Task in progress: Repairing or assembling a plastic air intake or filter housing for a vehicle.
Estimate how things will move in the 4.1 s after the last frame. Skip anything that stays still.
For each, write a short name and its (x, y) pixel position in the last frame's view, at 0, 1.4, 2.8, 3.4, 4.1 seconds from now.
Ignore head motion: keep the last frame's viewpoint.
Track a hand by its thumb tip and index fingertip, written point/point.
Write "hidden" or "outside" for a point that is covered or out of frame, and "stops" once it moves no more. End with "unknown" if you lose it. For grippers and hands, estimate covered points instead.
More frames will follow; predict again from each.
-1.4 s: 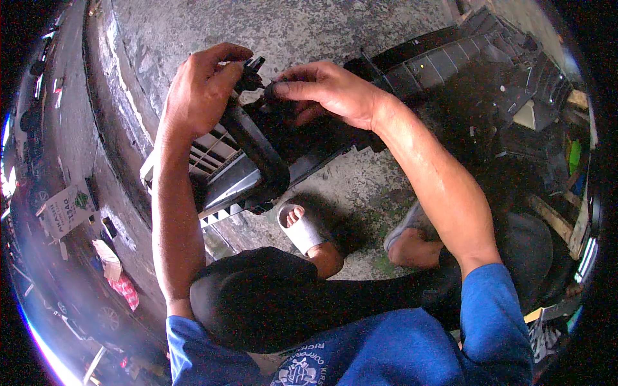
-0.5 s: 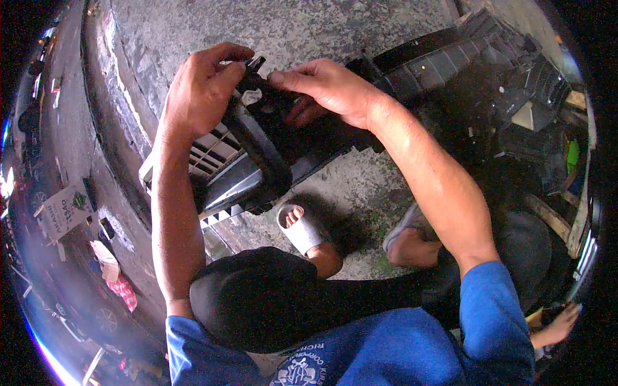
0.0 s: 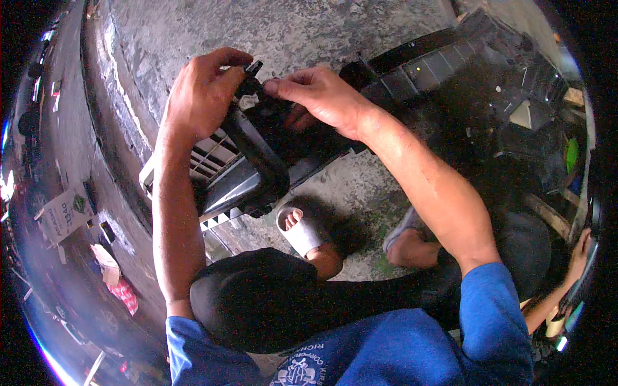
left hand: (238, 69)/(244, 61) (237, 70)/(245, 63) (236, 70)/(245, 62) (235, 71)/(244, 66) (223, 78)/(235, 77)
right hand: (269, 89)/(270, 98) (277, 99)/(267, 95) (276, 100)/(269, 100) (268, 104)/(265, 99) (256, 105)/(262, 106)

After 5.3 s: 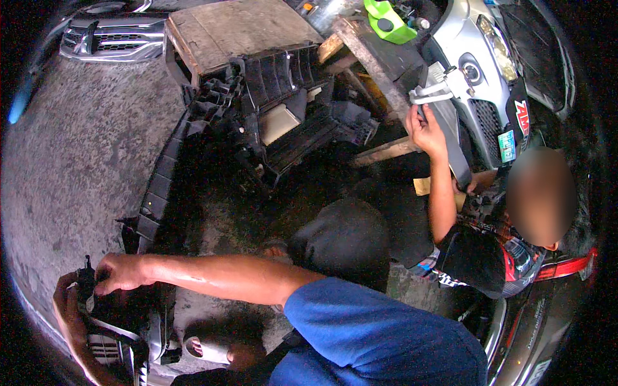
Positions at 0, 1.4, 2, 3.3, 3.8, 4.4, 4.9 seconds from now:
left hand: (73, 287)/(79, 280) (72, 286)/(78, 279) (74, 285)/(77, 276) (75, 281)/(78, 269) (75, 278)/(78, 266) (85, 359)/(77, 347) (103, 347)/(70, 334)
right hand: (99, 295)/(102, 288) (97, 295)/(100, 289) (98, 293)/(102, 286) (104, 278)/(99, 272) (103, 283)/(101, 281) (103, 267)/(103, 271) (98, 268)/(100, 279)

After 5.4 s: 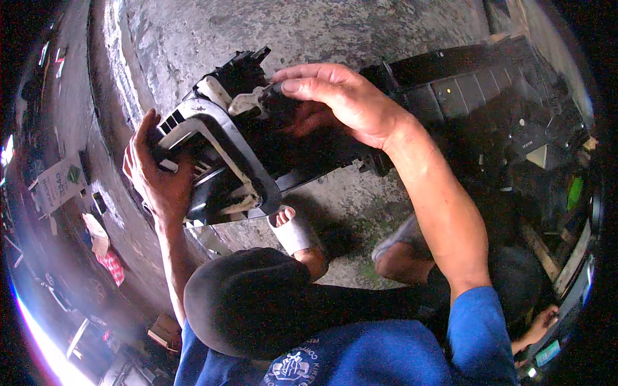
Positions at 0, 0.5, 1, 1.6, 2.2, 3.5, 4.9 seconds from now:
small black actuator motor: (284, 104) (281, 102) (281, 102) (281, 102) (279, 103) (282, 107) (312, 70)
left hand: (178, 152)/(151, 112) (190, 149)/(153, 113) stops
right hand: (290, 84)/(275, 91) (282, 101)/(270, 84) (285, 96)/(274, 98) (287, 97)/(276, 101) (282, 99)/(269, 96) (290, 82)/(277, 103) (316, 94)/(306, 41)

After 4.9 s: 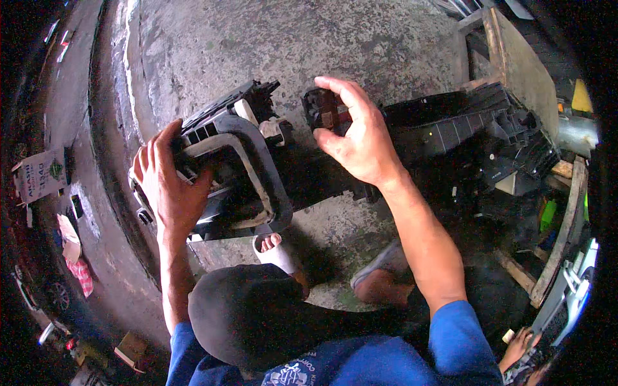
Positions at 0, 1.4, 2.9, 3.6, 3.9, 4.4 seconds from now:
small black actuator motor: (323, 109) (301, 138) (285, 139) (286, 142) (289, 140) (304, 127)
left hand: (197, 167)/(176, 121) (187, 165)/(177, 103) (258, 138)/(254, 114) (251, 127)/(255, 109) (254, 126)/(258, 110) (260, 117)/(260, 108)
right hand: (322, 130)/(322, 83) (296, 124)/(292, 117) (273, 119)/(269, 115) (277, 129)/(273, 123) (279, 119)/(277, 112) (300, 136)/(285, 114)

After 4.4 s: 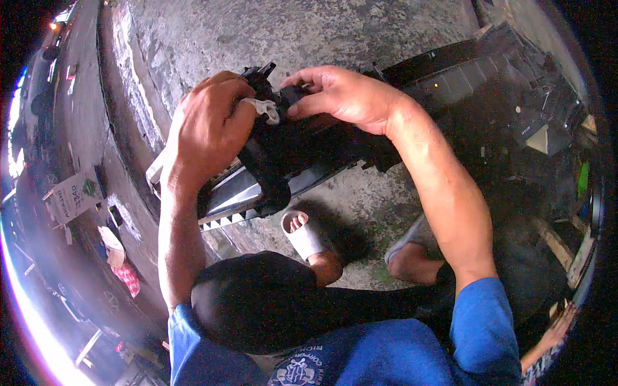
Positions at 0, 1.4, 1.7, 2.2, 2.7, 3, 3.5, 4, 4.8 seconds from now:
small black actuator motor: (295, 102) (290, 109) (287, 109) (287, 106) (285, 112) (288, 111) (284, 106) stops
right hand: (290, 111)/(277, 93) (269, 91)/(272, 105) (283, 88)/(281, 98) (283, 80)/(280, 94) (282, 94)/(276, 100) (284, 95)/(275, 94) (273, 82)/(274, 104) (270, 83)/(282, 111) (272, 81)/(284, 107)

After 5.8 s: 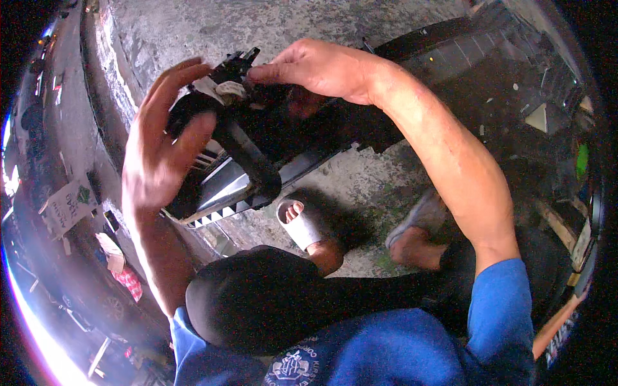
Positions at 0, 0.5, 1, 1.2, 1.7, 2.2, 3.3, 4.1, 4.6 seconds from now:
small black actuator motor: (272, 93) (267, 91) (266, 88) (267, 88) (267, 90) (266, 92) (267, 92) (272, 95) (286, 82)
left hand: (203, 120)/(202, 66) (183, 141)/(169, 105) (173, 141)/(168, 109) (175, 141)/(169, 109) (183, 145)/(173, 109) (185, 151)/(184, 98) (187, 148)/(189, 107) (188, 147)/(189, 106) (188, 149)/(190, 112)
right hand: (248, 76)/(260, 98) (241, 69)/(263, 91) (242, 71)/(256, 92) (244, 70)/(255, 90) (246, 70)/(253, 87) (245, 74)/(250, 87) (246, 78)/(249, 85) (249, 84)/(251, 86) (263, 68)/(258, 64)

